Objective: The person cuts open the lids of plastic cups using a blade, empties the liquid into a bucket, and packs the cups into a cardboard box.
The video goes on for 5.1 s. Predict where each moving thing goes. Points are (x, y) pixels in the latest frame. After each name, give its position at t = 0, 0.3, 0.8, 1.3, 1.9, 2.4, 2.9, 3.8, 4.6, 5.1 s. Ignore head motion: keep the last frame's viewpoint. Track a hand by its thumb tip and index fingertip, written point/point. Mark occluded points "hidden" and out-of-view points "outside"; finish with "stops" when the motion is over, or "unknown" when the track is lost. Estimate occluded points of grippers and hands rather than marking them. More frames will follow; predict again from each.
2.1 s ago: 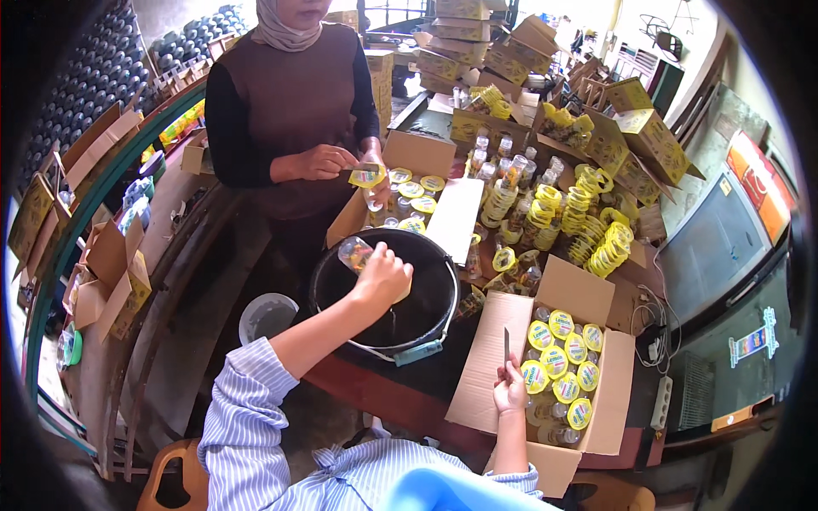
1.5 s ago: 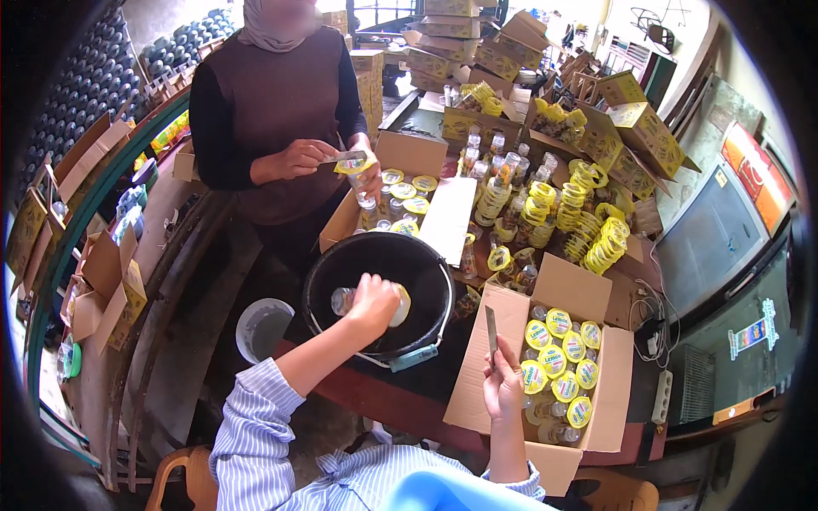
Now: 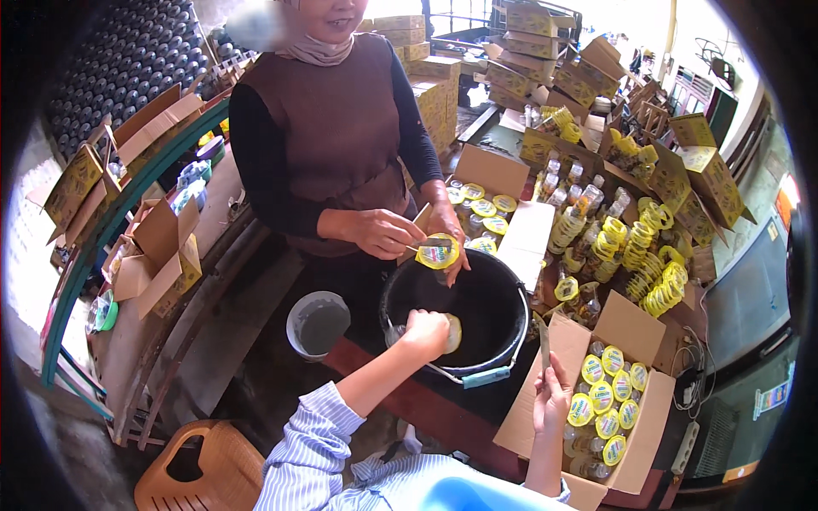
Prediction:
flat metal blade: (544, 345) (539, 341) (545, 346) (581, 385) (618, 444) (618, 460) (614, 464) (617, 455) (575, 403) (533, 353)
clear plastic cup with yellow lid: (432, 333) (436, 335) (436, 339) (484, 301) (560, 279) (558, 292) stops
clear plastic cup with yellow lid: (580, 409) (580, 409) (580, 409) (580, 409) (580, 409) (580, 409) (580, 409) (598, 407) (554, 412) (471, 329)
left hand: (455, 343)/(444, 320) (447, 352)/(439, 330) (455, 349)/(442, 325) (500, 295)/(471, 245) (574, 277)/(550, 235) (573, 407)/(599, 388) (549, 415)/(589, 396) (585, 413)/(618, 390) (546, 433)/(552, 383) (480, 356)/(470, 309)
right hand: (548, 367)/(552, 351) (543, 361)/(545, 345) (549, 368)/(552, 350) (582, 406)/(587, 390) (614, 460)/(621, 447) (614, 476)/(620, 464) (611, 480)/(616, 468) (611, 471)/(619, 457) (572, 415)/(573, 396) (537, 377)/(536, 355)

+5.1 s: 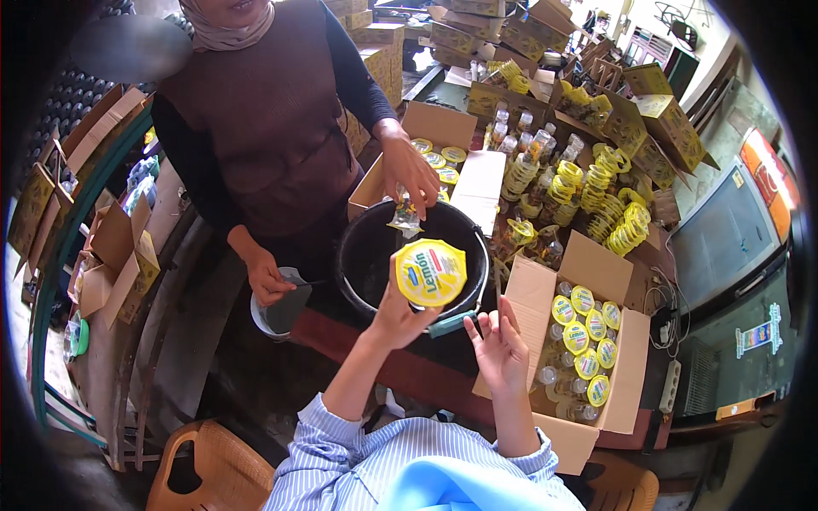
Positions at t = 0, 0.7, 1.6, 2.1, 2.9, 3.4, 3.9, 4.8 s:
flat metal blade: (498, 294) (439, 265) (424, 262) (423, 262) (427, 266) (429, 264) (426, 268) (434, 250)
clear plastic cup with yellow lid: (429, 275) (414, 266) (417, 266) (419, 268) stops
left hand: (443, 302)/(426, 253) (431, 278)/(407, 248) (432, 281)/(411, 248) (433, 283)/(415, 250) (435, 286)/(416, 251) (434, 288)/(417, 251) (432, 282)/(416, 250) (433, 290)/(418, 248)
right hand: (506, 318)/(502, 295) (459, 287)/(452, 262) (448, 287)/(435, 263) (447, 292)/(436, 266) (450, 297)/(437, 271) (452, 291)/(439, 269) (455, 298)/(440, 278) (449, 260)/(443, 245)

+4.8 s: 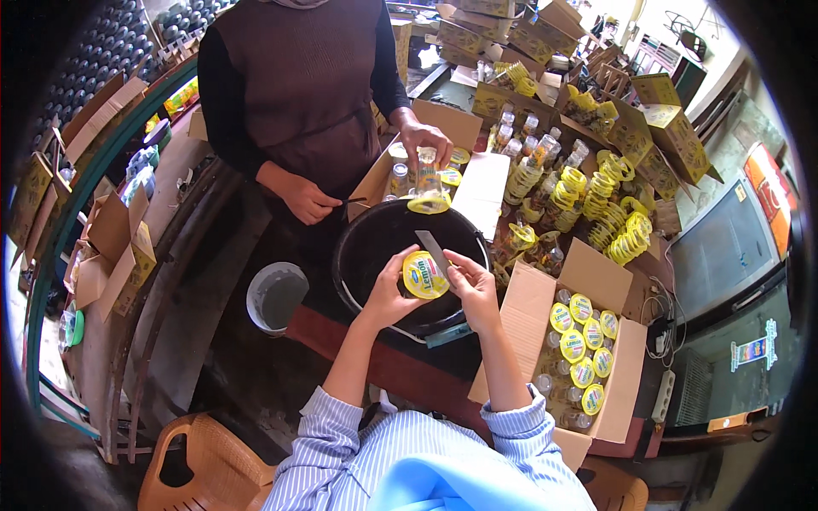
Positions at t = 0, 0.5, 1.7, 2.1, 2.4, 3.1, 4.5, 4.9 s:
flat metal blade: (435, 254) (429, 257) (424, 269) (425, 271) (425, 273) (423, 278) (481, 305) (476, 304)
clear plastic cup with yellow lid: (424, 275) (416, 271) (419, 271) (420, 273) (420, 274) (419, 273) (387, 243) (388, 240)
left hand: (432, 294)/(419, 252) (435, 293)/(411, 245) (429, 290)/(389, 228) (430, 290)/(391, 228) (431, 291)/(393, 228) (428, 292)/(388, 228) (409, 261)/(428, 247) (398, 254)/(419, 242)
right hand: (449, 265)/(445, 249) (442, 269)/(438, 252) (442, 295)/(435, 274) (442, 298)/(433, 276) (442, 300)/(434, 277) (444, 301)/(434, 280) (492, 320)/(492, 302) (486, 318)/(487, 300)

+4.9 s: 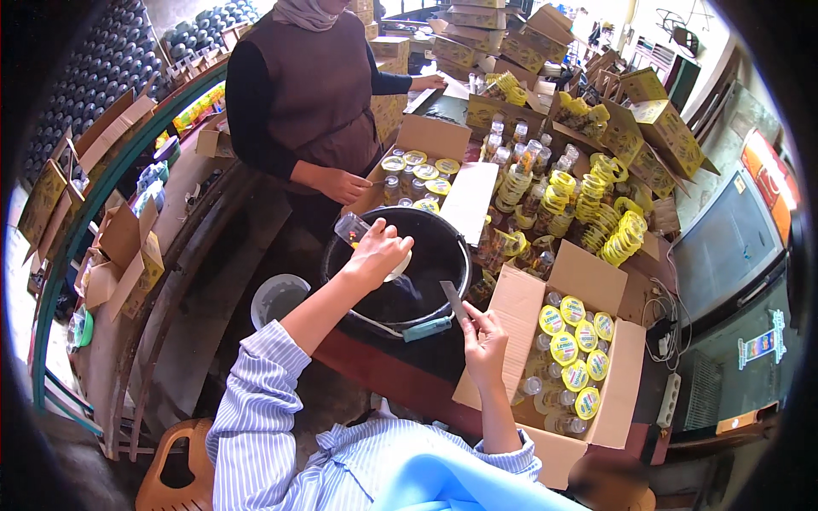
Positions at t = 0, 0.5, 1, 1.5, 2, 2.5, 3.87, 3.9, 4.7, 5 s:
flat metal blade: (455, 304) (449, 302) (450, 303) (455, 300) (456, 296) (444, 296) (453, 288) (454, 287) (493, 306) (533, 347)
clear plastic cup with yellow lid: (372, 245) (367, 226) (364, 227) (372, 266) (380, 280) (371, 297) (368, 298) (369, 298) (401, 263) (438, 251)
left hand: (382, 258)/(402, 246) (373, 239)/(392, 227) (370, 238)/(391, 219) (392, 270)/(380, 252) (400, 281)/(381, 268) (374, 313)/(377, 265) (360, 306)/(357, 289) (363, 306)/(358, 287) (410, 258)/(400, 250) (441, 229)/(437, 228)
right hand: (466, 317)/(466, 300) (461, 317)/(459, 300) (462, 318)/(461, 300) (467, 316)/(466, 298) (466, 313)/(465, 295) (456, 312)/(454, 294) (465, 309)/(463, 290) (467, 308)/(465, 290) (498, 327)/(507, 307) (534, 364)/(539, 349)

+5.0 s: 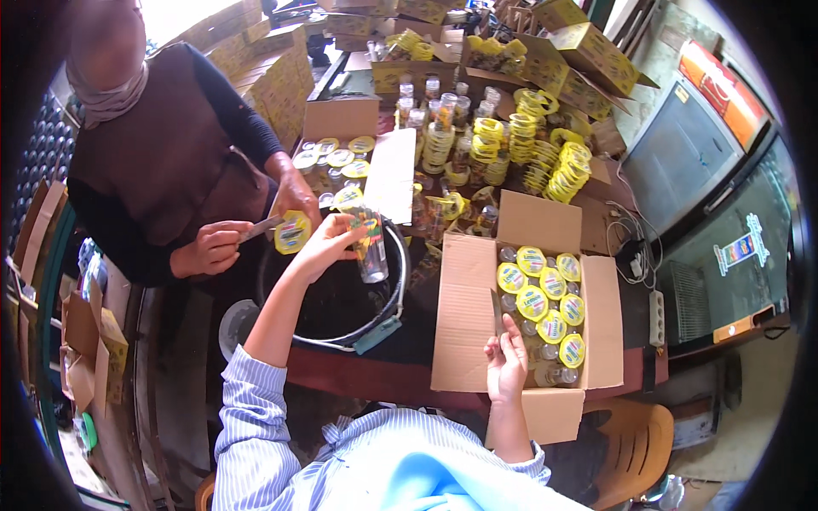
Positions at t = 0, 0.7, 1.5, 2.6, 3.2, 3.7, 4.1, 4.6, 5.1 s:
flat metal blade: (497, 316) (553, 366) (560, 371) hidden hidden (352, 215) (330, 246) (325, 279) (321, 277)
clear plastic cup with yellow lid: (368, 245) (458, 199) hidden hidden hidden hidden hidden hidden hidden
clear plastic cup with yellow lid: (509, 353) (509, 353) (509, 353) (505, 344) (448, 314) (355, 287) (324, 279) stops
left hand: (363, 222)/(360, 220) (467, 193)/(428, 174) (506, 348)/(509, 316) (487, 351)/(480, 331) (433, 352)/(424, 296) (379, 314)/(369, 278) (346, 290)/(314, 260) stops
right hand: (503, 333)/(505, 314) (555, 382)/(561, 367) (562, 385)/(567, 369) (564, 334)/(564, 318) (515, 270)/(506, 244) (375, 250)/(375, 210) (351, 263)/(351, 234) (353, 299)/(336, 281) (353, 297)/(335, 278)

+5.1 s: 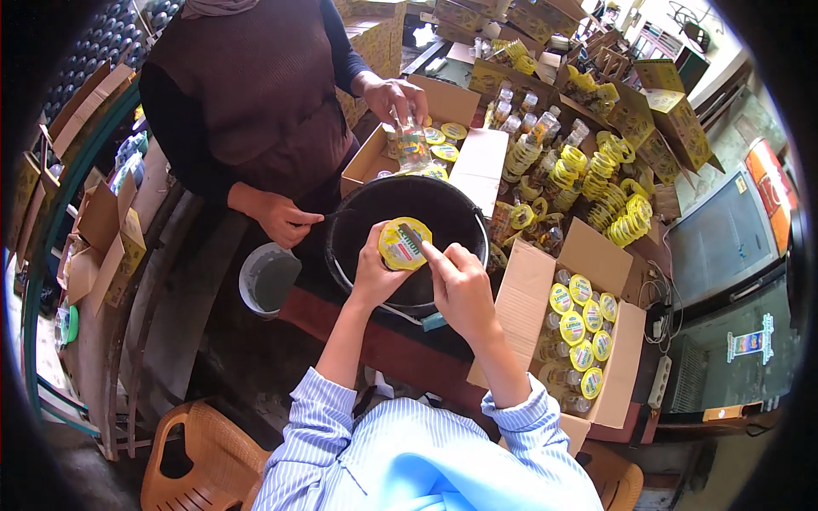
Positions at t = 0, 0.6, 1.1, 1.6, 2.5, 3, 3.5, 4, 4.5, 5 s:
flat metal blade: (413, 239) (409, 239) (410, 240) (411, 242) (413, 249) (443, 222) (431, 234) (422, 237) (418, 245) (411, 249)
left hand: (423, 258)/(401, 224) (423, 258)/(404, 225) (422, 259)/(405, 226) (424, 261)/(408, 226) (424, 263)/(407, 226) (422, 268)/(407, 228) (432, 274)/(400, 229) (428, 272)/(405, 225) stops
right hand: (437, 268)/(428, 243) (431, 270)/(424, 244) (433, 269)/(420, 245) (433, 270)/(422, 246) (442, 283)/(429, 258) (456, 235)/(453, 216) (443, 246)/(440, 229) (435, 255)/(433, 237) (439, 267)/(431, 248) (435, 275)/(425, 255)

